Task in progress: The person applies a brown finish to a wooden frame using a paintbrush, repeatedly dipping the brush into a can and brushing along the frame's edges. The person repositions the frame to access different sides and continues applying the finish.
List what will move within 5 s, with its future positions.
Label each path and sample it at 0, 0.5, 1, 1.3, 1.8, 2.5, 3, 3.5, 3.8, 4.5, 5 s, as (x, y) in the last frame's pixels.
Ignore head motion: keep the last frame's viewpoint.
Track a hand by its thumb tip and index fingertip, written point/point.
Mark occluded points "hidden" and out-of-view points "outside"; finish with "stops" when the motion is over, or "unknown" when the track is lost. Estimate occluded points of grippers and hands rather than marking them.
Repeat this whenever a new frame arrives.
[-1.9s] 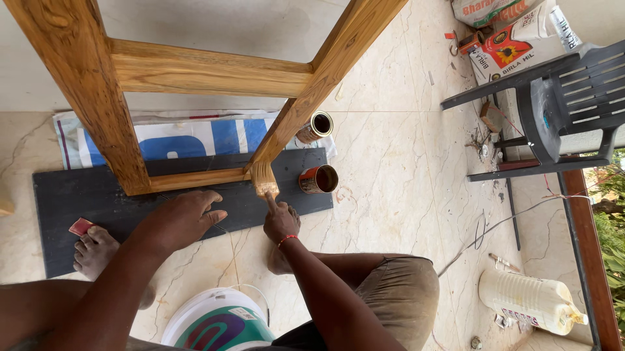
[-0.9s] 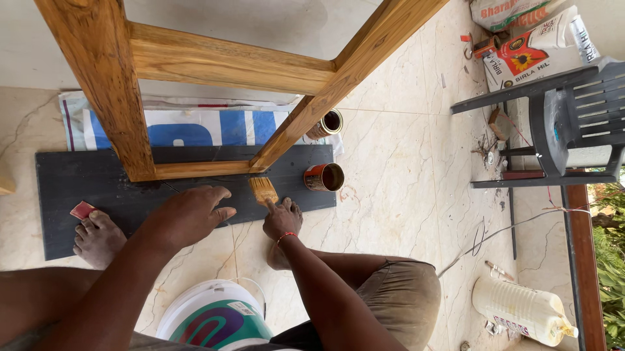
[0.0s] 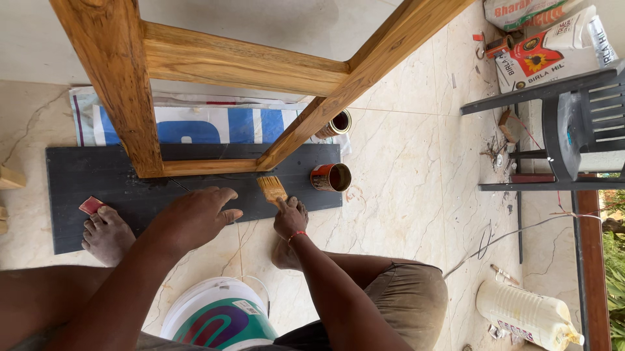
wooden paintbrush with red-tipped handle: (275, 194) (278, 176) (276, 184) (297, 175) (273, 180) (278, 176) (352, 141) (309, 175) (386, 123) hidden outside
left hand: (243, 215)/(233, 195) (246, 215)/(236, 196) (245, 214)/(235, 197) (245, 214)/(235, 196) (246, 214)/(236, 194) (242, 215)/(233, 196) (241, 213)/(232, 190) (240, 210)/(231, 189) (239, 205)/(231, 184) (240, 191)/(234, 171) (242, 185)/(234, 169)
right hand: (281, 211)/(279, 197) (283, 192)/(281, 178) (283, 200)/(281, 187) (299, 196)/(298, 183) (279, 196)/(277, 183) (282, 193)/(282, 181) (358, 178)/(363, 155) (315, 197)/(315, 178) (395, 163)/(397, 135) outside outside

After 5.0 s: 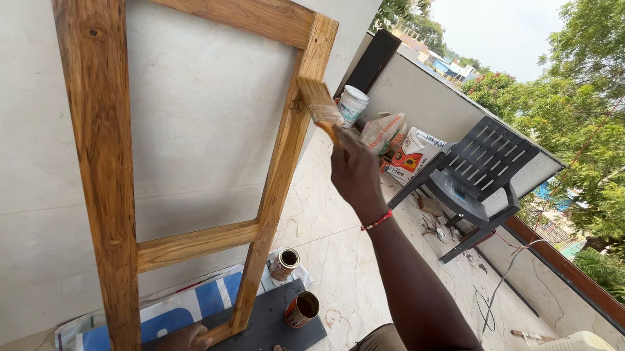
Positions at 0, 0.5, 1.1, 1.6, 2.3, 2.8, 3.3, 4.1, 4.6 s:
wooden paintbrush with red-tipped handle: (325, 115) (298, 156) (317, 280) (322, 287) (307, 293) (305, 297) (307, 292) (308, 291) (308, 287)
left hand: (209, 336)/(200, 329) (205, 338)/(196, 334) (208, 343)/(198, 333) (216, 344)/(207, 337) (218, 347)/(208, 343) stops
right hand: (339, 139)/(337, 119) (308, 184)/(304, 164) (331, 287)/(325, 281) (316, 305)/(316, 301) (293, 319)/(299, 306) (289, 326)/(299, 305) (299, 311)/(300, 299) (307, 286)/(312, 291) (305, 284)/(311, 288)

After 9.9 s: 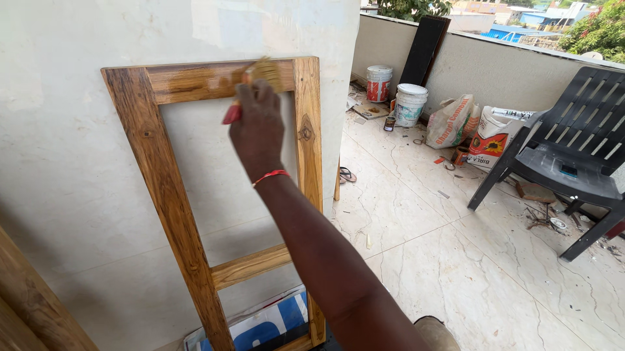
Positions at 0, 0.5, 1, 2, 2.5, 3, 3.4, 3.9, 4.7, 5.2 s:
wooden paintbrush with red-tipped handle: (252, 86) (260, 88) (230, 174) (257, 288) (296, 269) (317, 257) (297, 267) (308, 264) (328, 266) (377, 284)
right hand: (240, 104)/(240, 87) (244, 101)/(249, 90) (233, 186)/(235, 169) (265, 297)/(263, 283) (299, 276)/(298, 266) (318, 265)/(318, 254) (290, 278)/(296, 263) (300, 280)/(303, 264) (333, 274)/(333, 263) (377, 280)/(382, 283)

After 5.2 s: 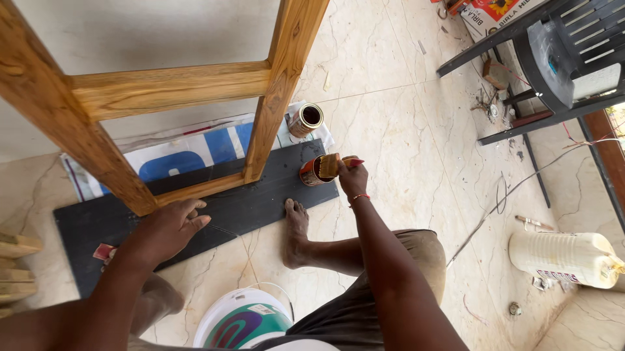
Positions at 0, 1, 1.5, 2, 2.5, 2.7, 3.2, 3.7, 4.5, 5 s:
wooden paintbrush with red-tipped handle: (337, 165) (339, 181) (327, 191) (312, 189) (210, 235) (189, 240) (211, 219) (224, 210) (206, 223) (217, 213)
left hand: (209, 221)/(201, 208) (209, 227)/(200, 218) (210, 228)/(199, 218) (189, 193)/(188, 186) (149, 181)/(158, 176) (132, 185)/(147, 178) (124, 187)/(143, 182) (131, 186)/(146, 180) (144, 185)/(157, 180) (143, 185)/(158, 180)
right hand: (339, 161)/(342, 164) (354, 182)/(348, 183) (328, 207)/(329, 207) (307, 211)/(307, 211) (227, 248)/(226, 247) (206, 248)/(205, 249) (225, 234)/(222, 235) (234, 220)/(232, 218) (217, 244)/(212, 238) (217, 231)/(212, 228)

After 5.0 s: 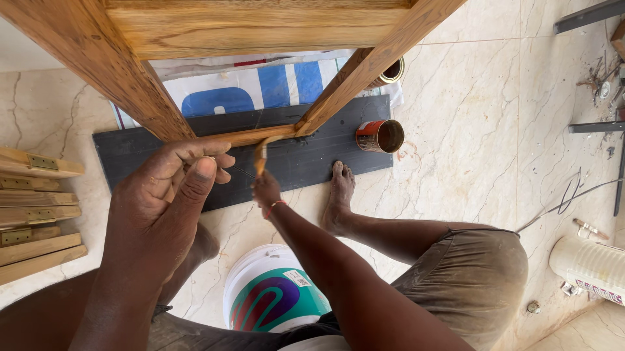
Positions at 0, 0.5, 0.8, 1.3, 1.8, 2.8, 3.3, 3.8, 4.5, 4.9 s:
wooden paintbrush with red-tipped handle: (261, 158) (286, 154) (303, 159) (219, 188) (310, 153) (419, 147) (440, 141) (412, 148) (405, 144) (407, 150)
left hand: (212, 164)/(227, 152) (213, 166)/(226, 155) (211, 167)/(225, 155) (207, 164)/(224, 158) (215, 158)/(227, 148) (235, 150)/(238, 142) (247, 156)/(244, 147) (252, 160)/(245, 153) (251, 163)/(241, 157) (247, 166)/(240, 157)
right hand: (257, 177)/(253, 172) (288, 173)/(284, 169) (297, 177)/(293, 172) (222, 196)/(218, 196) (311, 173)/(309, 165) (420, 149)/(420, 143) (458, 163)/(451, 157) (425, 150)/(423, 155) (422, 139)/(416, 146) (434, 158)/(424, 161)

